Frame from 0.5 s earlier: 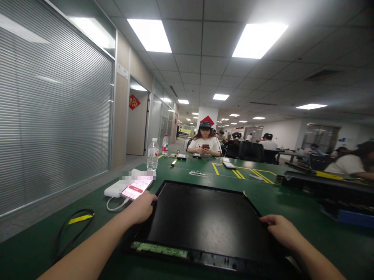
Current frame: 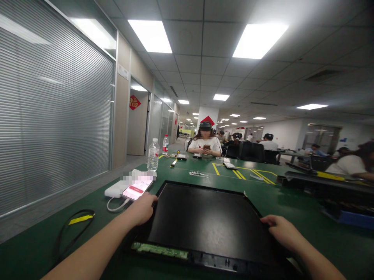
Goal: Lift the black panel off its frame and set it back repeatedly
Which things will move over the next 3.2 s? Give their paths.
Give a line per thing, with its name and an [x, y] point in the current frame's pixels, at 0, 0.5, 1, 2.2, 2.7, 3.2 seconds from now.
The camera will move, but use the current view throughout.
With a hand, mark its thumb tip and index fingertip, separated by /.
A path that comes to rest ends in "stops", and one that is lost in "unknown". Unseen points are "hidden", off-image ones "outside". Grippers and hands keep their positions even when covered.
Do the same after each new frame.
thin black display panel: [206, 218] [206, 218] [207, 215] [205, 209] stops
left hand: [149, 206]/[159, 202] [148, 207]/[160, 205] [152, 204]/[162, 193] [162, 194]/[161, 184] [164, 191]/[166, 195] [168, 192]/[169, 190]

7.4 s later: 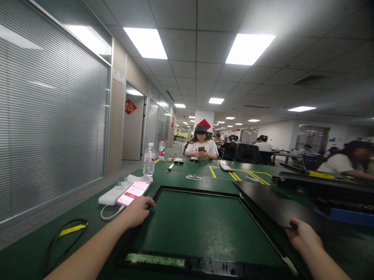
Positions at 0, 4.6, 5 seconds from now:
thin black display panel: [278, 205] [197, 203] [195, 206]
left hand: [149, 211]/[156, 206] [151, 188]/[155, 182] [152, 188]/[153, 186]
right hand: [287, 219]/[294, 218] [250, 214]/[248, 215] [252, 210]/[250, 204]

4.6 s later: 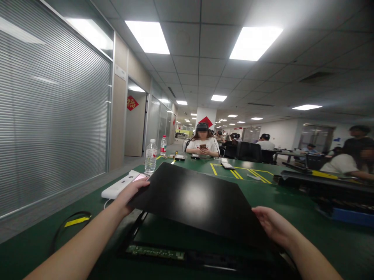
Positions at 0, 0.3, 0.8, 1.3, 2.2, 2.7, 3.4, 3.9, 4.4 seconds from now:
thin black display panel: [198, 199] [196, 202] [197, 203] [199, 206] [201, 209] stops
left hand: [152, 184]/[156, 178] [153, 184]/[154, 181] [155, 186]/[154, 183] [157, 189]/[156, 187] [158, 193]/[158, 192] [158, 195]/[159, 195] [159, 198]/[162, 195] [158, 197]/[162, 194] [158, 195]/[163, 191]
right hand: [251, 212]/[249, 212] [254, 208]/[251, 202] [259, 202]/[255, 200] [263, 202]/[258, 202] [261, 202]/[259, 206] [259, 206]/[258, 209] [259, 208]/[258, 211] stops

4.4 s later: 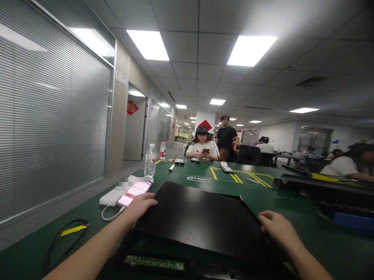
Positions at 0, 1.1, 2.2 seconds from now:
thin black display panel: [202, 218] [202, 219] [203, 225]
left hand: [157, 202]/[162, 197] [155, 202]/[159, 199] [153, 212]/[152, 213]

